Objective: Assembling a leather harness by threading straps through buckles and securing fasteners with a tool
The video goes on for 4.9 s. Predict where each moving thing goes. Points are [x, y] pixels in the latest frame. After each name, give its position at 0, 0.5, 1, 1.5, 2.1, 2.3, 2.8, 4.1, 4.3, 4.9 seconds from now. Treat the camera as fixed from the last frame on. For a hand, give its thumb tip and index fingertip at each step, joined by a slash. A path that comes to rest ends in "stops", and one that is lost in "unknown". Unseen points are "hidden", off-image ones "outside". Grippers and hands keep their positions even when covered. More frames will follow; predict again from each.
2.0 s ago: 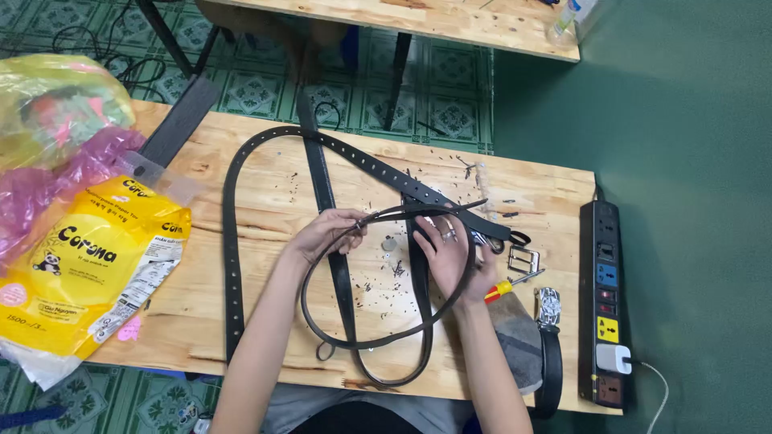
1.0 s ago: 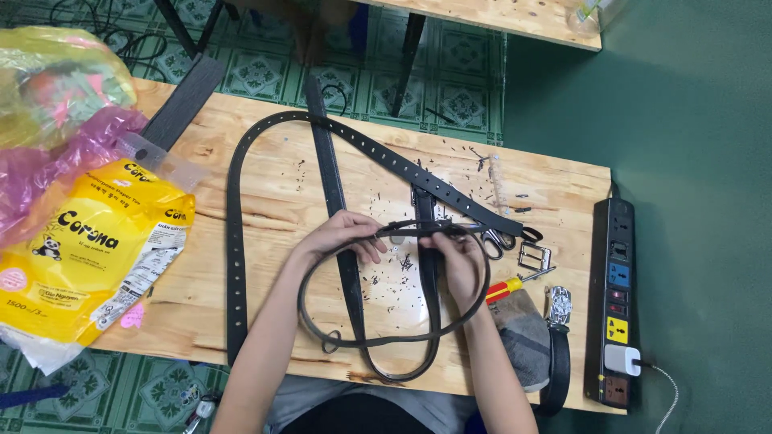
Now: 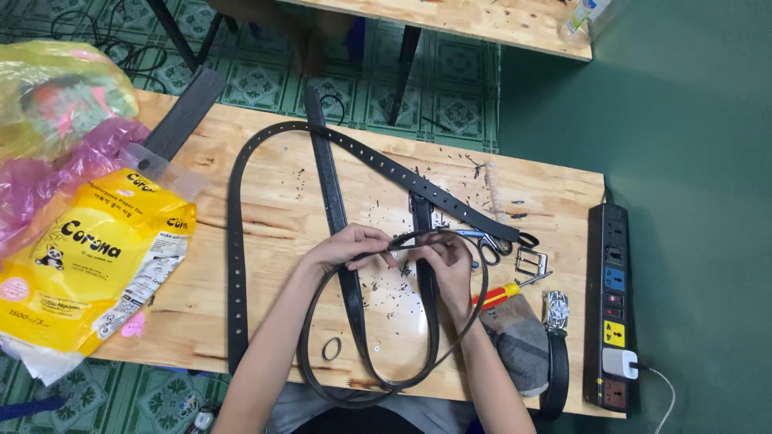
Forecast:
thin black leather strap with small metal buckle: [403, 241] [403, 247] [407, 237] [439, 229] [437, 231] [439, 224] [431, 231] [406, 252] stops
left hand: [387, 246]/[395, 250] [385, 252]/[395, 252] [372, 243]/[390, 238] [372, 230]/[390, 198] [372, 221]/[390, 212] [371, 222]/[392, 217] [394, 231]/[400, 232] [407, 261]/[401, 243] [405, 260]/[401, 244] [385, 250]/[398, 240]
right hand: [421, 248]/[428, 237] [457, 237]/[445, 241] [521, 246]/[504, 241] [476, 234]/[468, 222] [459, 233]/[451, 226] [463, 231]/[454, 220] [435, 238]/[442, 228] [429, 252]/[410, 244] [418, 252]/[407, 236] [406, 254]/[407, 244]

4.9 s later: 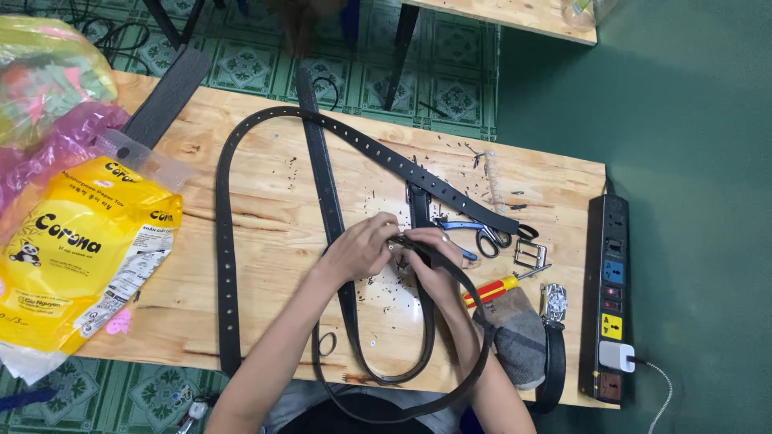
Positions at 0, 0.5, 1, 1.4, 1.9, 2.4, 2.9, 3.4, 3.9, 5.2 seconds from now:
thin black leather strap with small metal buckle: [404, 241] [405, 229] [397, 233] [387, 236] [398, 223] [397, 231] [394, 239] [397, 234] [404, 227] [396, 229]
left hand: [381, 242]/[395, 232] [385, 228]/[387, 229] [379, 235]/[386, 218] [374, 233]/[385, 220] [371, 232]/[377, 224] [372, 240]/[381, 231] [371, 242]/[382, 235] [379, 248]/[386, 227] stops
right hand: [403, 248]/[405, 237] [423, 236]/[426, 223] [430, 242]/[410, 232] [388, 267]/[400, 242] [430, 230]/[431, 215] [448, 227]/[437, 226] [455, 241]/[423, 224] [426, 233]/[418, 228] [462, 235]/[439, 224] [415, 256]/[416, 238]

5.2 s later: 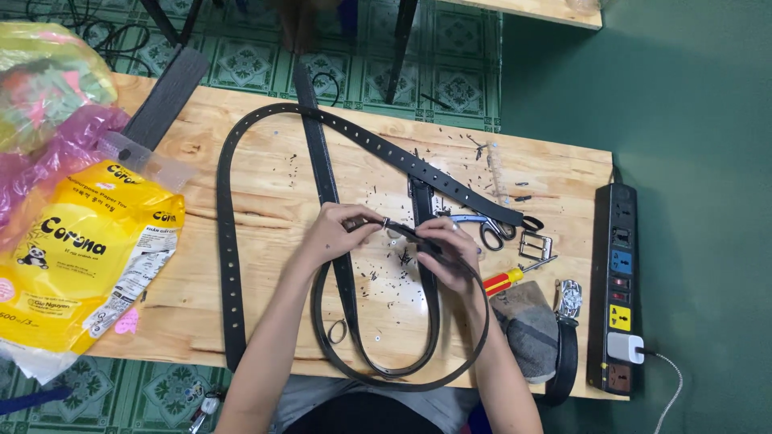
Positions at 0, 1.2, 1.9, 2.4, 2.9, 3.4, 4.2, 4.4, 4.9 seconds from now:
left hand: [377, 228]/[383, 221] [372, 243]/[382, 234] [371, 242]/[383, 230] [373, 230]/[381, 223] [382, 243]/[383, 223] [387, 240]/[382, 226] [391, 244]/[392, 236] [388, 247]/[389, 239] [384, 245]/[389, 241]
right hand: [415, 253]/[416, 234] [413, 256]/[411, 226] [420, 237]/[418, 213] [416, 247]/[422, 235] [409, 255]/[408, 246] [402, 263]/[403, 254] [403, 243]/[403, 234] [404, 244]/[404, 235] [404, 242]/[408, 228]

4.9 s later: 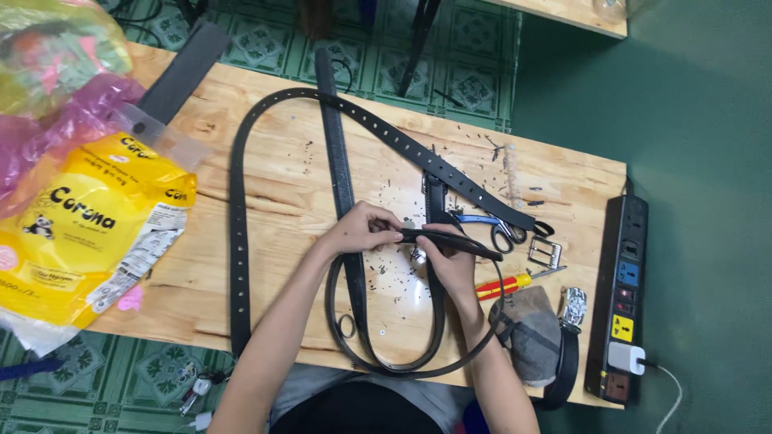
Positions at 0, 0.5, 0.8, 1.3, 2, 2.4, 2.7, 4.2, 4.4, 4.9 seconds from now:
thin black leather strap with small metal buckle: [409, 235] [412, 236] [412, 237] [407, 219] [360, 200] [358, 199] [358, 200] [375, 212] [377, 212] [396, 233]
left hand: [398, 240]/[404, 236] [398, 239]/[404, 238] [404, 244]/[404, 236] [395, 232]/[398, 228] [368, 184]/[366, 192] [360, 177]/[366, 187] [361, 177]/[367, 187] [370, 193]/[383, 183] [373, 194]/[387, 184] [395, 221]/[405, 211]
right hand: [418, 238]/[424, 224] [412, 244]/[430, 215] [413, 244]/[428, 214] [423, 241]/[429, 220] [422, 237]/[427, 223] [423, 236]/[424, 228] [433, 230]/[430, 227] [443, 236]/[433, 237] [431, 241]/[426, 236] [406, 263]/[408, 230]

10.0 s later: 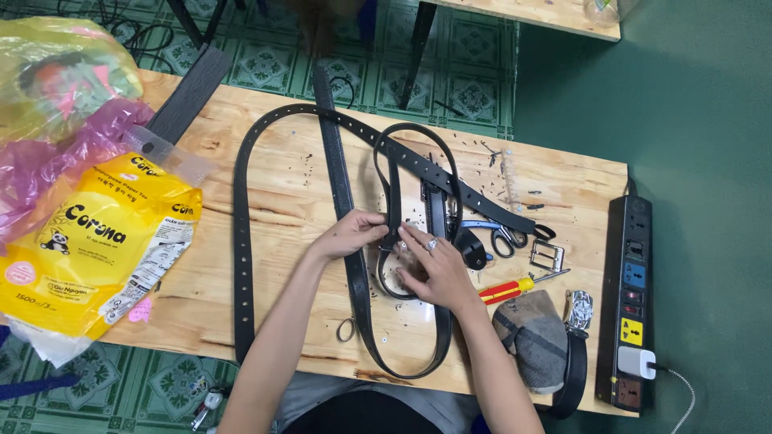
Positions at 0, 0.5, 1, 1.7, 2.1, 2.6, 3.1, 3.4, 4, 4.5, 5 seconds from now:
thin black leather strap with small metal buckle: [390, 241] [409, 243] [409, 245] [409, 245] [409, 245] [409, 245] [409, 244] [407, 241] [406, 239] [408, 237] [380, 206]
left hand: [386, 232]/[393, 231] [404, 259]/[404, 250] [406, 257]/[407, 250] [404, 251]/[411, 242] [404, 257]/[410, 248] [402, 257]/[409, 247] [401, 256]/[408, 247] [396, 239]/[403, 247] [396, 234]/[404, 223] [402, 243]/[403, 229] [382, 205]/[384, 202]
right hand: [398, 268]/[395, 229] [410, 248]/[423, 222] [413, 250]/[438, 213] [403, 256]/[426, 229] [411, 252]/[435, 223] [412, 252]/[434, 223] [411, 253]/[434, 223] [416, 247]/[434, 235] [416, 244]/[429, 252] [421, 243]/[433, 240] [439, 240]/[447, 232]

